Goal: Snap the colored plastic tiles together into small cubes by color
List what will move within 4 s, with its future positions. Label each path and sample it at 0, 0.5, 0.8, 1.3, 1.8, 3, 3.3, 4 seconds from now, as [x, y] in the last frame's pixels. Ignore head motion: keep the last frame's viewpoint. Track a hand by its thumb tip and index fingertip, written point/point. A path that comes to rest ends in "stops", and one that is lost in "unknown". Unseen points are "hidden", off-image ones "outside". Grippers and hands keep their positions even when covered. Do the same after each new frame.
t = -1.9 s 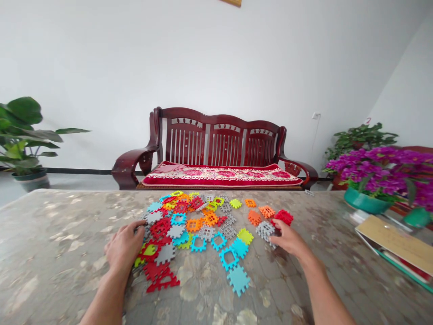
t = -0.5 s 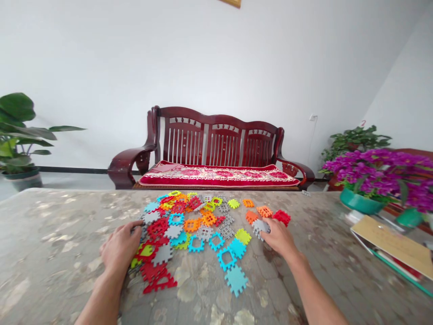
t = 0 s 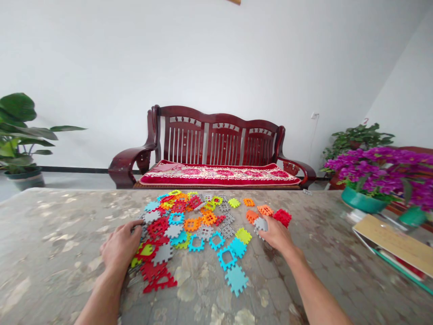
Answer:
stack of gray plastic tiles: [260, 225] [265, 229] [265, 230] [261, 228] [268, 230] [268, 232] [265, 229] hidden
right hand: [262, 231]/[262, 219] [267, 233]/[270, 220] [269, 237]/[269, 224] [263, 233]/[263, 221] [269, 236]/[271, 224] [272, 231]/[268, 224] [265, 227]/[261, 218] [256, 221]/[249, 212]

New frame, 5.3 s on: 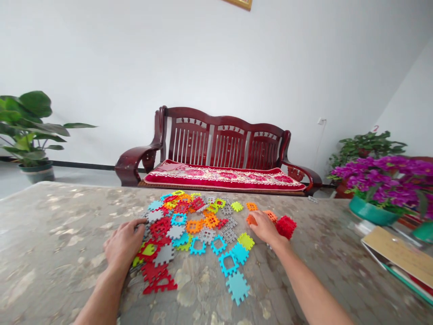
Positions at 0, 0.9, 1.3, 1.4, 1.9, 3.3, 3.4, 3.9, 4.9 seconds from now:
left hand: [142, 223]/[145, 221] [142, 224]/[144, 220] [143, 228]/[145, 220] [145, 229]/[146, 221] [147, 229]/[149, 222] [150, 229]/[151, 223] [149, 229]/[151, 222] [146, 234]/[148, 224] [167, 236]/[164, 228]
right hand: [253, 225]/[247, 217] [238, 253]/[229, 243] [235, 252]/[228, 244] [235, 252]/[228, 244] [236, 253]/[227, 244] [236, 255]/[227, 245] [235, 254]/[226, 246] [235, 254]/[227, 245] [236, 257]/[226, 255]

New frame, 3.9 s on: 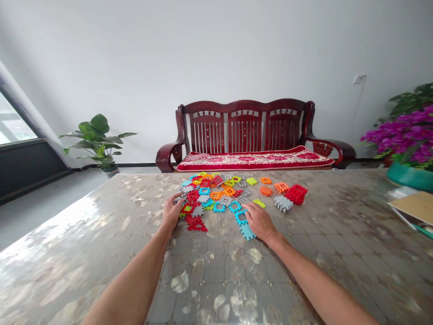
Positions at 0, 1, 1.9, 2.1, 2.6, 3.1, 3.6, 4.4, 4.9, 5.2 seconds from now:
red tile with square hole: [193, 196] [194, 197] [194, 195] [196, 195] [205, 193] [216, 197] [219, 201] [232, 201] stops
left hand: [182, 200]/[183, 195] [196, 201]/[194, 197] [194, 196]/[192, 189] [196, 195]/[194, 188] [210, 196]/[208, 189] [218, 200]/[215, 192] [223, 200]/[219, 193] [233, 201]/[227, 193] stops

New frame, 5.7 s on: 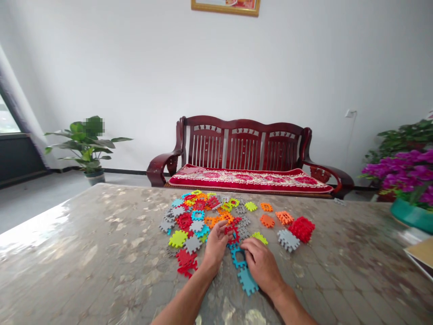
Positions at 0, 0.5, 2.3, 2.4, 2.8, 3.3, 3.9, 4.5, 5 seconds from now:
red tile with square hole: [232, 234] [231, 233] [315, 215] [312, 219] [305, 223] stops
left hand: [232, 236]/[227, 224] [233, 235]/[229, 223] [171, 213]/[169, 205] [166, 217]/[163, 210] unknown
right hand: [249, 251]/[239, 250] [250, 252]/[239, 251] [311, 216]/[316, 208] [310, 220]/[314, 210] [299, 227]/[305, 211] [300, 230]/[303, 214] [240, 225]/[234, 218] [212, 207]/[214, 196] [210, 204]/[214, 197]

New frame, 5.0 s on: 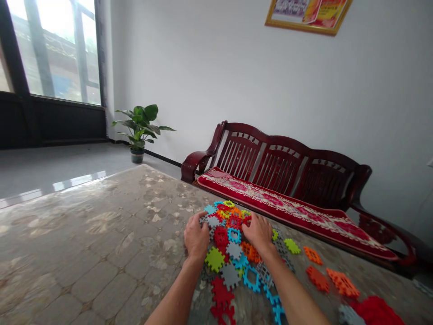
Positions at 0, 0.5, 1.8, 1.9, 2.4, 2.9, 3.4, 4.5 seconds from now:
red patterned plastic tile: [246, 221] [234, 217] [279, 243] [283, 248] [295, 243] [298, 244] [280, 243] [341, 281]
right hand: [246, 224]/[251, 217] [230, 220]/[238, 213] [280, 249]/[278, 248] [286, 258]/[282, 256] [289, 239]/[290, 232] [293, 238]/[291, 233] [278, 244]/[282, 233] [342, 287]/[344, 260]

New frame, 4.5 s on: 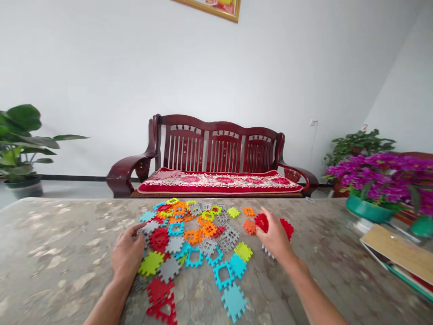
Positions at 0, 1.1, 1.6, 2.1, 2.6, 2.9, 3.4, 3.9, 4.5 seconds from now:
red patterned plastic tile: [261, 222] [291, 244] [289, 241] [295, 249] stops
left hand: [140, 232]/[144, 224] [140, 232]/[144, 224] [141, 234]/[146, 226] [158, 206]/[157, 201] [179, 202]/[177, 201] [178, 211]/[175, 206] [189, 199]/[188, 203] [223, 213]/[221, 205] [214, 248]/[218, 228]
right hand: [259, 226]/[259, 207] [291, 248]/[293, 230] [282, 239]/[277, 227] [238, 259]/[233, 246] [239, 254]/[234, 243] [238, 253]/[233, 243] [240, 252]/[234, 242] [242, 250]/[234, 240] [244, 248]/[236, 237]

